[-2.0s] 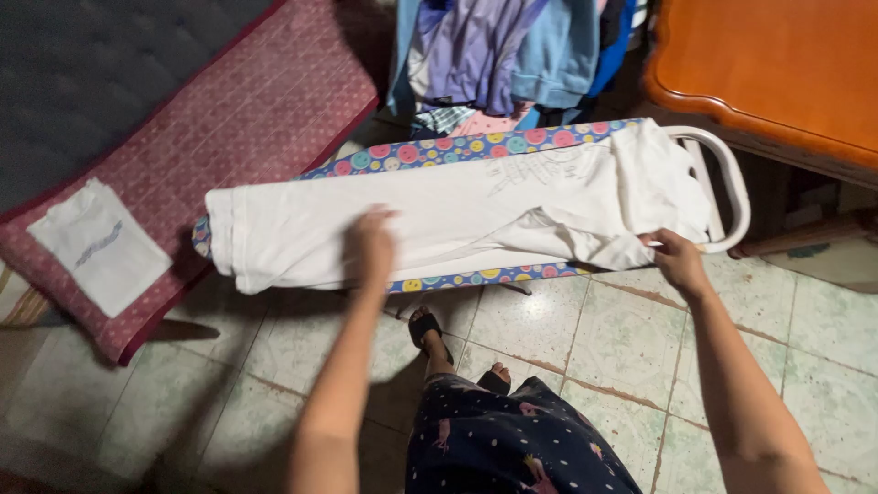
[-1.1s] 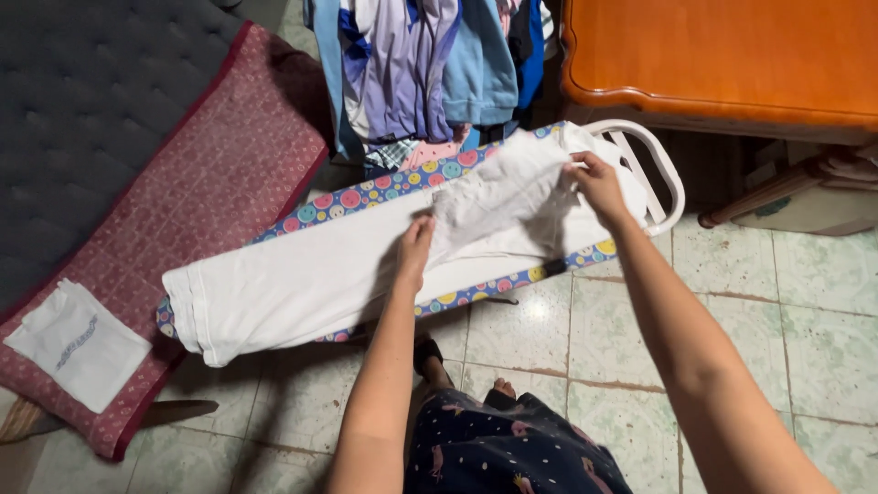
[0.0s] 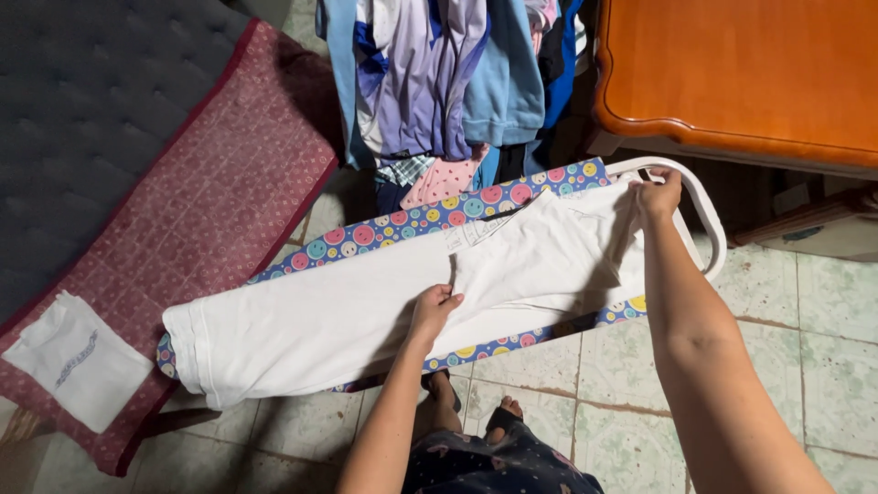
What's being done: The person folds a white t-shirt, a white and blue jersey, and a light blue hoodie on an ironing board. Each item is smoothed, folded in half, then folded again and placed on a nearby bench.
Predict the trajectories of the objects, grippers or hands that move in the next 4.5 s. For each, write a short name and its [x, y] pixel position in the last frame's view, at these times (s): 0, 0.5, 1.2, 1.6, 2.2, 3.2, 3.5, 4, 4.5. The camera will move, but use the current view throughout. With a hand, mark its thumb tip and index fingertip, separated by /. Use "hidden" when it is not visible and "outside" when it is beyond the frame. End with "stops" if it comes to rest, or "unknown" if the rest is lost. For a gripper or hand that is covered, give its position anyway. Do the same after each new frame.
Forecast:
white polo t-shirt with black print: [418, 288] [428, 290] [410, 295] [422, 284] [410, 278] [381, 282] [411, 294] [477, 286] [527, 255]
left hand: [460, 295]/[459, 293] [458, 304]/[451, 303] [343, 350]/[334, 337] [260, 336]/[236, 321] [183, 291]/[173, 293] [196, 370]/[208, 358] [182, 372]/[197, 346] [322, 301]/[330, 286] [642, 253]/[616, 222]
right hand: [631, 180]/[654, 171] [626, 245]/[654, 242] [540, 267]/[545, 249] [453, 254]/[469, 221] [449, 249]/[493, 214] [236, 332]/[239, 302] [257, 338]/[268, 308] [423, 251]/[407, 251] [642, 198]/[606, 211]

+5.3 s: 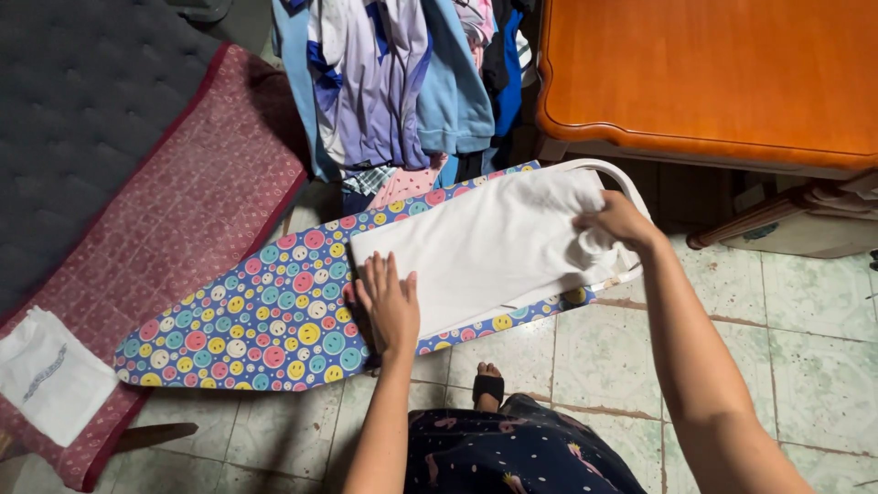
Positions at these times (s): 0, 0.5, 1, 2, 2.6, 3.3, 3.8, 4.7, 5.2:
white polo t-shirt with black print: [487, 250] [493, 252] [494, 265] [498, 261] [488, 262] [501, 262] [492, 265] [168, 308] outside
left hand: [414, 275]/[389, 255] [435, 279]/[407, 255] [405, 264]/[385, 239] [400, 242]/[393, 222] [402, 248]/[381, 232] [412, 328]/[380, 317] [406, 335]/[396, 341] [48, 365]/[42, 367] outside
right hand: [578, 226]/[575, 214] [601, 226]/[610, 222] [573, 185]/[572, 174] [510, 212]/[520, 181] [510, 213]/[527, 184] [426, 236]/[424, 208] [395, 246]/[398, 232] [78, 243]/[73, 239] outside

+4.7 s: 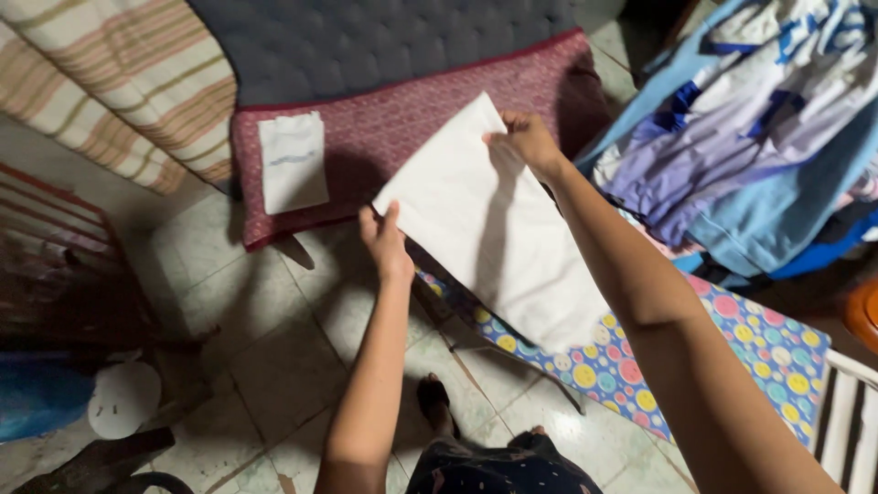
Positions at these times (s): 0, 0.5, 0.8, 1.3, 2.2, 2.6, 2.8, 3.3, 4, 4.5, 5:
white polo t-shirt with black print: [494, 226] [437, 93] [473, 233] [558, 315] [593, 343] [596, 352] [595, 349] [582, 334] [582, 323] [556, 305] [413, 236]
left hand: [394, 204]/[385, 200] [373, 147]/[352, 139] [506, 292]/[506, 282] [662, 439]/[667, 437] [585, 334]/[575, 301] [584, 341]/[567, 310] [572, 341]/[553, 311] [490, 333]/[471, 337] [506, 315]/[502, 318] [473, 311]/[466, 299] [334, 232]/[331, 222]
right hand: [486, 137]/[484, 131] [497, 53]/[495, 27] [567, 184]/[565, 173] [691, 312]/[684, 308] [595, 345]/[607, 318] [691, 358]/[724, 343] [719, 359]/[746, 343] [653, 301]/[661, 287] [541, 260]/[550, 238] [516, 236]/[511, 241] [398, 165]/[391, 155]

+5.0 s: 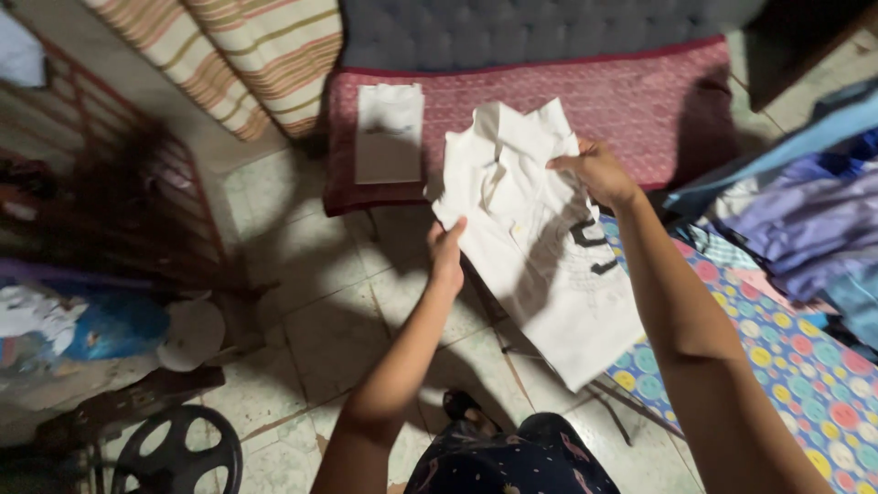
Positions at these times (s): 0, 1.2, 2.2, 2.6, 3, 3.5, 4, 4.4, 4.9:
white polo t-shirt with black print: [542, 240] [360, 112] [360, 100] [352, 108] [347, 115] [368, 124] [374, 114] [377, 114] [391, 125]
left hand: [464, 220]/[458, 209] [309, 116]/[306, 109] [314, 104]/[317, 93] [312, 101]/[313, 91] [301, 93]/[300, 83] [328, 148]/[321, 144] [349, 183]/[351, 192] [351, 182]/[349, 188] [348, 171]/[347, 148]
right hand: [551, 166]/[545, 155] [398, 85]/[394, 73] [400, 84]/[399, 78] [385, 77]/[387, 68] [384, 67]/[382, 69] [405, 118]/[411, 112] [416, 172]/[426, 172] [423, 167]/[430, 166] [383, 165]/[384, 148]

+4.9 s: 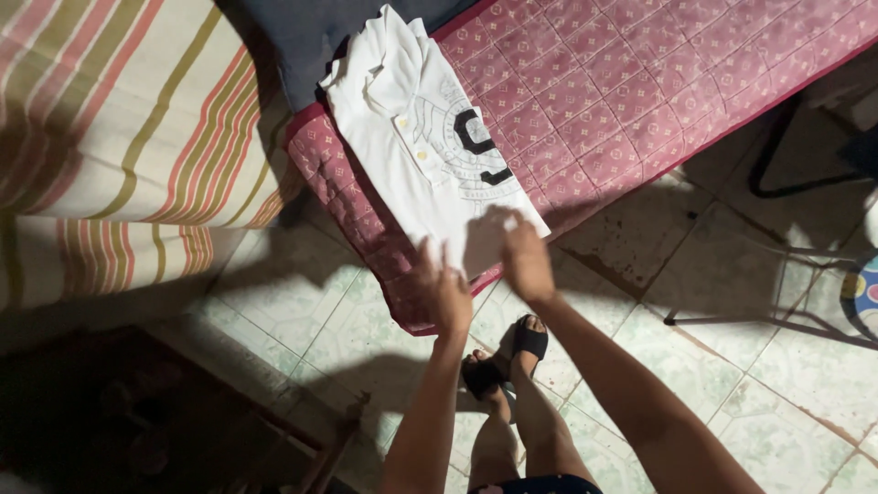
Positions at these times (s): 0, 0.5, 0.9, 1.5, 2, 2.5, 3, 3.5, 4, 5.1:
smiley-patterned ironing board: [866, 292] [866, 292] [866, 292] [866, 292] [866, 292] outside outside outside outside outside
left hand: [458, 276]/[447, 245] [464, 289]/[438, 259] [501, 238]/[475, 204] [684, 219]/[675, 166] [814, 253]/[811, 198] [729, 277]/[665, 266] [746, 263]/[706, 219] [774, 187]/[748, 132] [792, 165]/[764, 121] outside
right hand: [505, 248]/[497, 222] [555, 251]/[580, 216] [620, 232]/[657, 197] outside outside outside outside outside outside outside

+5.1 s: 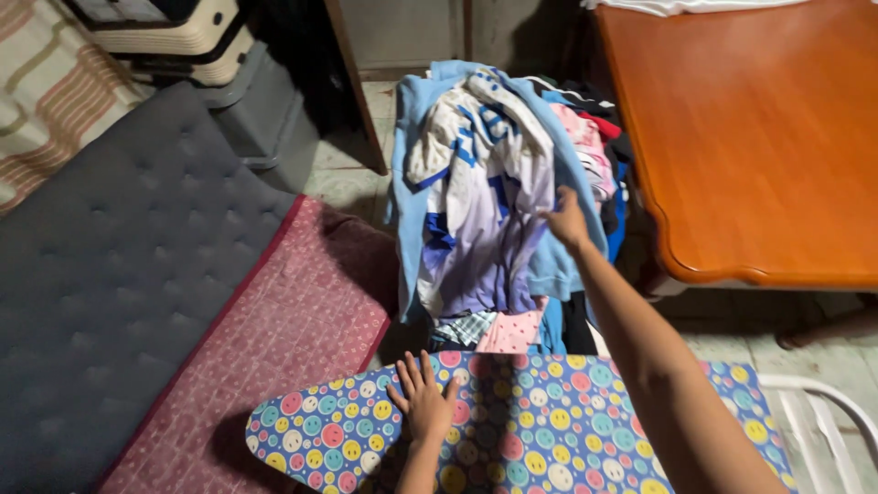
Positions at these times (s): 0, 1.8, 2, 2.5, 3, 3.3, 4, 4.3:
white, lavender and blue jersey: [484, 192] [589, 337] [567, 379] [558, 484] outside outside outside outside
left hand: [457, 376]/[421, 351] [401, 295]/[412, 283] [386, 319]/[401, 321] [377, 444]/[358, 424] [360, 481]/[349, 453] [356, 463]/[342, 462] [317, 468]/[309, 457] [295, 481]/[289, 474]
right hand: [538, 208]/[560, 183] [814, 107]/[779, 93] [757, 133]/[749, 136] [535, 419]/[539, 398] outside outside outside outside

